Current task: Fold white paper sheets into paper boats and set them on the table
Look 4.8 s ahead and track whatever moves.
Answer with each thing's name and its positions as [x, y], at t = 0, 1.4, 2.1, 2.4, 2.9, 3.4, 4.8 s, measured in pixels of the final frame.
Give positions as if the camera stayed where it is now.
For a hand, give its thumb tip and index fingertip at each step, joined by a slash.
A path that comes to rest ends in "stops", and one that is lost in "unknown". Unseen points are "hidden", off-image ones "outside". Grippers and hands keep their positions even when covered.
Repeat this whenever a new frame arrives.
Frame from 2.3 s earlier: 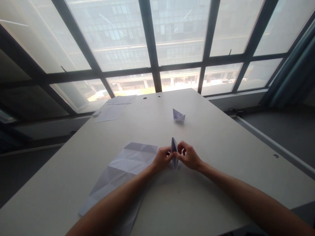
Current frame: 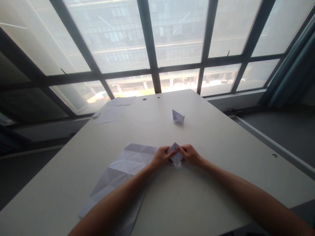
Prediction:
white paper boat: [176, 153] [176, 157] [176, 161] [176, 161] [176, 160] [175, 153] [174, 141]
left hand: [178, 151]/[175, 156] [176, 149]/[175, 156] [177, 150]/[171, 158] [176, 149]/[171, 158] [175, 148]/[170, 157] [170, 144]/[173, 147] [171, 147]/[166, 137]
right hand: [177, 149]/[181, 156] [177, 153]/[181, 157] [177, 150]/[180, 155] [177, 149]/[180, 155] [177, 149]/[179, 154] [181, 143]/[182, 149] [192, 136]/[190, 138]

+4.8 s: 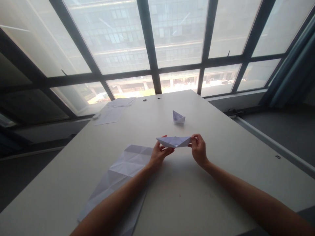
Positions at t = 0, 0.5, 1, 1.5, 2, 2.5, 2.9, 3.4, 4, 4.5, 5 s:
white paper boat: [175, 142] [168, 142] [167, 144] [167, 145] [168, 146] [170, 150] [172, 151] [172, 151] [171, 148] stops
left hand: [172, 148]/[167, 137] [170, 148]/[168, 137] [169, 146]/[172, 143] [172, 147]/[173, 146] [169, 144]/[172, 143] [174, 149]/[176, 147] [176, 151]/[176, 149] [169, 144]/[173, 143] [169, 144]/[173, 145] [175, 150]/[177, 153] [170, 147]/[172, 146]
right hand: [193, 137]/[191, 139] [186, 142]/[184, 144] [176, 153]/[178, 157] [176, 158]/[180, 163] [178, 156]/[180, 160] [175, 155]/[180, 161] [176, 153]/[181, 161] [176, 154]/[180, 160] [175, 161]/[176, 164] stops

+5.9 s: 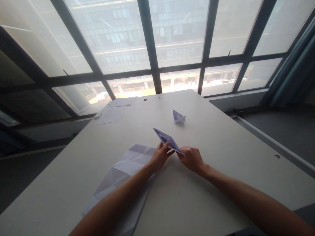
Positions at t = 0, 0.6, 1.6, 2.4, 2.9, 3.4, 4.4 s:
white paper boat: [169, 141] [173, 152] [177, 157] [177, 152] [178, 152] [179, 152] [178, 150]
left hand: [168, 142]/[171, 141] [178, 150]/[179, 151] [178, 154]/[179, 150] [174, 156]/[178, 151] [174, 155]/[177, 151] [174, 155]/[177, 151] [177, 152]/[179, 150]
right hand: [178, 151]/[180, 155] [179, 147]/[175, 143] [179, 152]/[179, 153] [180, 153]/[176, 150] [180, 150]/[178, 147] [182, 149]/[181, 146] [180, 147]/[183, 150]

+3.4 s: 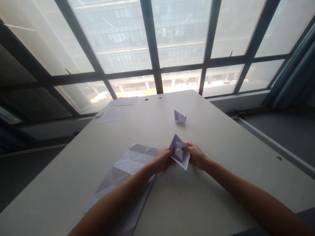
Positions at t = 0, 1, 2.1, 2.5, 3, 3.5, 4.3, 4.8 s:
white paper boat: [179, 152] [179, 150] [193, 112] [190, 116] stops
left hand: [175, 155]/[178, 152] [178, 152]/[180, 150] [173, 145]/[175, 147] [174, 146]/[175, 147] [174, 148]/[176, 148] [174, 148]/[176, 148] [174, 147]/[174, 154] [178, 150]/[177, 159]
right hand: [182, 149]/[182, 147] [181, 147]/[183, 151] [192, 111]/[195, 108] [189, 114]/[191, 112] [192, 114]/[194, 113] [190, 112]/[193, 110] [178, 149]/[175, 149] [177, 154]/[176, 158]

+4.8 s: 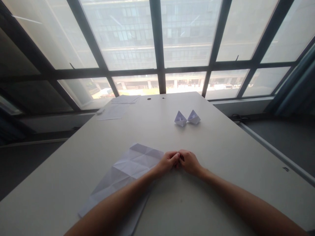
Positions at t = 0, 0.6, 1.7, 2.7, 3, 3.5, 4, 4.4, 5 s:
creased white paper sheet: [127, 179] [127, 179] hidden [188, 168] [189, 170] [186, 172] [184, 171] [183, 165] [183, 150]
creased white paper sheet: hidden hidden hidden [127, 194] [106, 193] stops
left hand: [181, 153]/[179, 163] [185, 163]/[180, 170] [187, 175]/[185, 179] [154, 158]/[157, 148] [176, 145]/[178, 142] [177, 144]/[179, 144] unknown
right hand: [179, 157]/[178, 161] [177, 160]/[172, 155] unknown

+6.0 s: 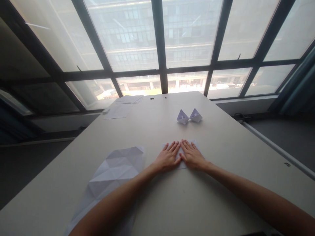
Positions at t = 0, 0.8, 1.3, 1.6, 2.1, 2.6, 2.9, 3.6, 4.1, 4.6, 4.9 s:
left hand: [182, 157]/[181, 144] [169, 147]/[170, 140] [179, 158]/[184, 150] [178, 153]/[179, 145] [176, 155]/[178, 142] [177, 156]/[177, 143] [175, 152]/[175, 147] [172, 143]/[171, 146] [172, 141]/[173, 140] [179, 154]/[180, 142] [182, 159]/[182, 146]
right hand: [181, 154]/[180, 143] [191, 144]/[189, 136] [191, 141]/[189, 139] [183, 156]/[184, 143] [184, 159]/[185, 141] [185, 160]/[184, 141] [186, 154]/[183, 147] [189, 143]/[188, 146] [190, 141]/[191, 143] [188, 143]/[189, 135] [189, 146]/[188, 136]

